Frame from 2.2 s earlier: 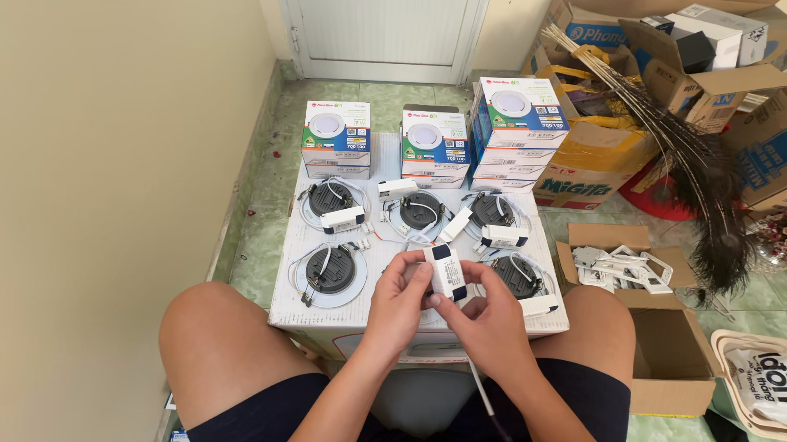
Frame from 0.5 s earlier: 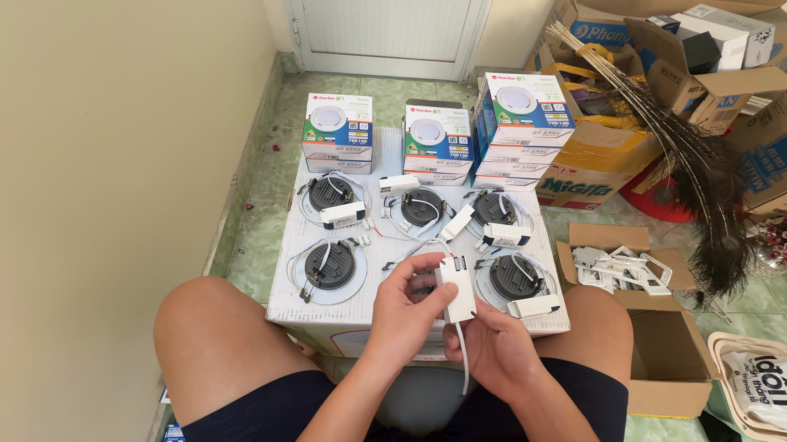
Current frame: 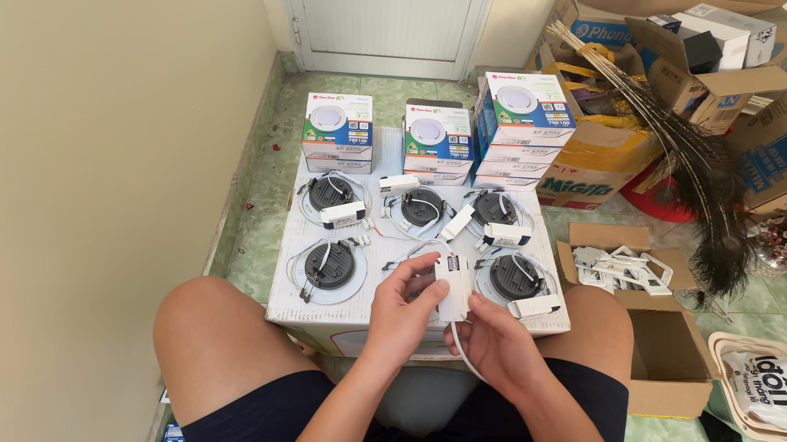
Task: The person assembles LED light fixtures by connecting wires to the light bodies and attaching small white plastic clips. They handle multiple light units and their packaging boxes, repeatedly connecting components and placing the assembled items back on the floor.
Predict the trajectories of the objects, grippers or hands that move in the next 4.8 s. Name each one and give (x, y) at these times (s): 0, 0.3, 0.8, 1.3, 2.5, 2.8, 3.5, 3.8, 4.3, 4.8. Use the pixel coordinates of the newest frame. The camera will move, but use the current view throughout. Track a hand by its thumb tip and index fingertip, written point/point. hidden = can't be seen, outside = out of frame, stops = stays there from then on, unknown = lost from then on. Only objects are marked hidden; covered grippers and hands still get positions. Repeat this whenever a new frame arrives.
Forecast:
white LED driver with cable: (454, 289) (449, 293) (447, 290) (448, 294) (454, 277) (450, 278) (441, 280) (442, 288) (435, 300) (458, 259)
left hand: (444, 284)/(440, 256) (455, 286)/(437, 256) (457, 291)/(446, 259) (432, 255)/(442, 264) (443, 276)/(442, 262) (454, 280)/(444, 269) (443, 276)/(453, 270) (438, 280)/(454, 276) (440, 281)/(449, 288) (418, 277)/(425, 285)
right hand: (470, 297)/(450, 286) (457, 309)/(452, 295) (449, 317)/(460, 299) (448, 320)/(461, 300) (457, 305)/(463, 278) (444, 309)/(464, 281) (448, 315)/(466, 287) (436, 329)/(464, 299) (459, 325)/(446, 282) (460, 278)/(459, 260)

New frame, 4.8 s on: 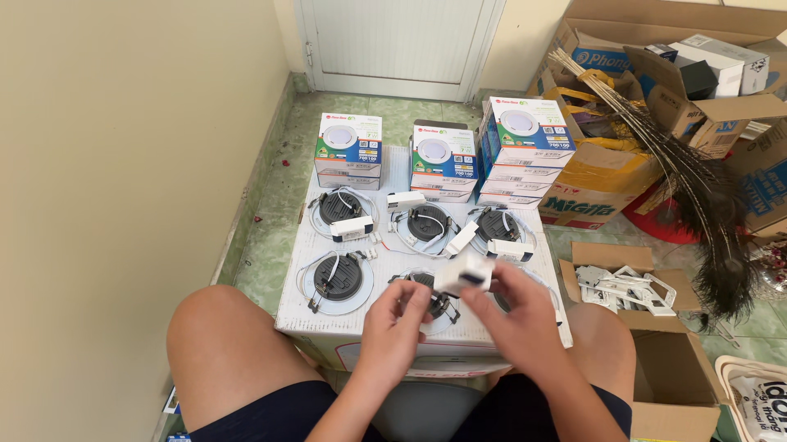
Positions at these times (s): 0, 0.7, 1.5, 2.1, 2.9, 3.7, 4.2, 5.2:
white LED driver with cable: (464, 274) (426, 254) (428, 233) (448, 239) (500, 324) (463, 337) (432, 338) (409, 319)
left hand: (425, 290)/(431, 299) (425, 287)/(427, 286) (409, 286)/(414, 267) (399, 295)/(399, 275) (426, 329)/(433, 269) (473, 396)/(443, 346) (395, 329)/(388, 328) (406, 322)/(380, 309)
right hand: (465, 292)/(464, 275) (425, 232)/(423, 243) (422, 256)/(431, 241) (439, 258)/(443, 230) (491, 328)/(487, 297) (451, 332)/(450, 325) (439, 358)/(431, 321) (427, 292)/(442, 269)

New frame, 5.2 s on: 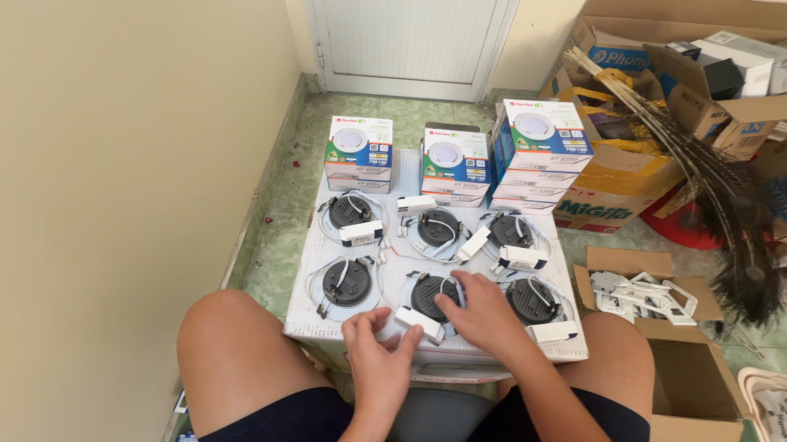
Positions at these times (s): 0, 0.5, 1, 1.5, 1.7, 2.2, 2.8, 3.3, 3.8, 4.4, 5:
white LED driver with cable: (419, 324) (403, 359) (398, 354) (397, 350) (403, 353) (403, 345) (421, 368) (426, 364) (406, 352) (416, 342) (431, 348)
round LED downlight: (434, 298) (426, 334) (438, 346) (441, 349) (447, 351) (437, 347) (449, 362) (454, 360) (445, 352) (460, 345) (476, 347)
left hand: (417, 327)/(390, 314) (400, 361)/(388, 330) (421, 349)/(383, 311) (417, 349)/(393, 304) (425, 354)/(410, 310) (429, 352)/(413, 305) (441, 381)/(434, 321) (449, 376)/(431, 319) (434, 361)/(424, 297) (448, 343)/(432, 294) (466, 346)/(445, 296)
right hand: (438, 297)/(453, 273) (433, 340)/(448, 322) (459, 365)/(467, 305) (465, 369)/(464, 302) (471, 369)/(467, 300) (506, 294)/(498, 273) (478, 302)/(461, 298) (454, 316)/(450, 311) (493, 320)/(450, 305) (499, 359)/(498, 337) (514, 367)/(513, 329)

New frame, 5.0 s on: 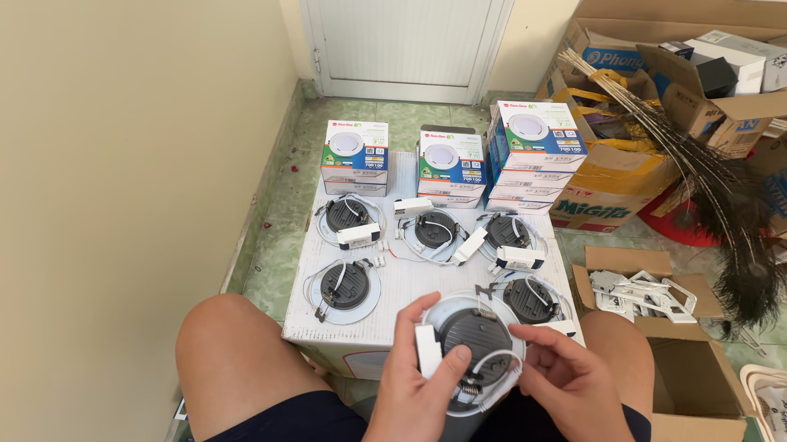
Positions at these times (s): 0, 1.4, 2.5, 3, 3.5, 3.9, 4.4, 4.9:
white LED driver with cable: (428, 351) (433, 360) hidden hidden hidden (481, 282) (484, 269) (455, 256)
round LED downlight: (473, 350) (476, 353) hidden hidden hidden (515, 290) (522, 277) (498, 252)
downlight packaging box: (451, 160) (451, 160) (448, 163) (450, 169) (451, 287) (438, 339) (447, 324) (467, 314)
left hand: (462, 349)/(441, 299) (444, 339)/(447, 305) (447, 153)/(408, 150) (452, 159)/(439, 111) (452, 221)/(445, 227) (479, 283)/(490, 286) (459, 244)/(475, 250) (460, 258)/(462, 240)
right hand: (512, 369)/(510, 330) (499, 387)/(496, 322) unknown

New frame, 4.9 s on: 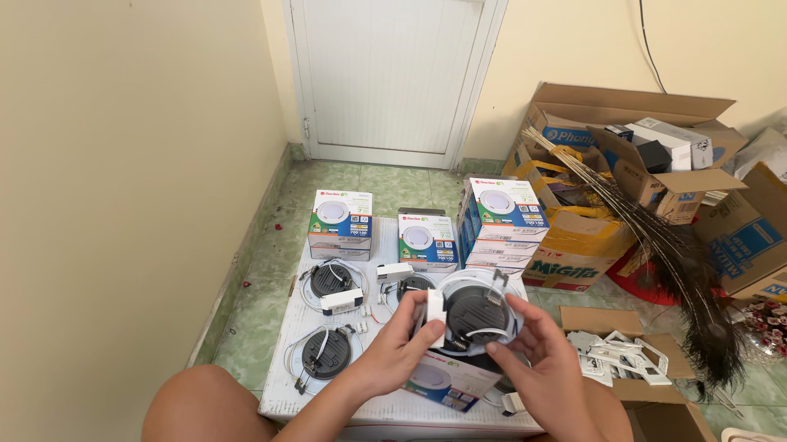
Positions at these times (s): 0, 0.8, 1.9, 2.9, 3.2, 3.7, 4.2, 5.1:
white LED driver with cable: (435, 318) (426, 329) (414, 348) (414, 350) (412, 355) hidden hidden hidden
round LED downlight: (475, 314) (465, 328) (453, 345) (454, 346) (453, 348) (446, 362) (448, 370) (452, 332)
downlight packaging box: (448, 378) (451, 362) (447, 372) (450, 370) (450, 371) (450, 366) (457, 372) (444, 343)
left hand: (439, 321)/(442, 303) (429, 351)/(429, 312) (417, 369)/(416, 341) (417, 368)/(419, 337) (416, 378)/(411, 351) (418, 386)/(427, 364) (413, 397)/(409, 378) (351, 333)/(360, 327)
right hand: (489, 348)/(508, 300) (486, 357)/(504, 332) (487, 363)/(487, 354) (496, 357)/(483, 330) (494, 360)/(477, 339) (473, 389)/(461, 355) (484, 395)/(503, 358) (481, 360)/(510, 308)

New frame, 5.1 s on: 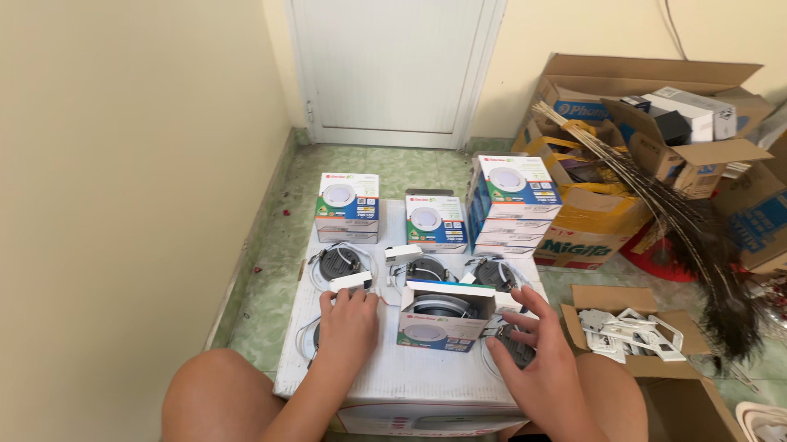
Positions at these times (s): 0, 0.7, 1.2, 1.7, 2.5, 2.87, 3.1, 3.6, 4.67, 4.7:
small white wire connector: hidden (456, 300) (499, 298) (506, 293) (513, 295) stops
left hand: (360, 315)/(370, 310) (445, 309)/(453, 286) (491, 316)/(495, 286) (503, 308)/(500, 278) (508, 307)/(515, 279) (513, 312)/(514, 273) (510, 306)/(513, 274) stops
right hand: (492, 341)/(522, 288) (519, 339)/(513, 309) (509, 312)/(497, 285) (510, 312)/(508, 275) (522, 299)/(508, 302) (518, 308)/(512, 289) (527, 305)/(514, 295) (520, 307)/(513, 302) (517, 310)/(518, 291) (517, 310)/(515, 288)

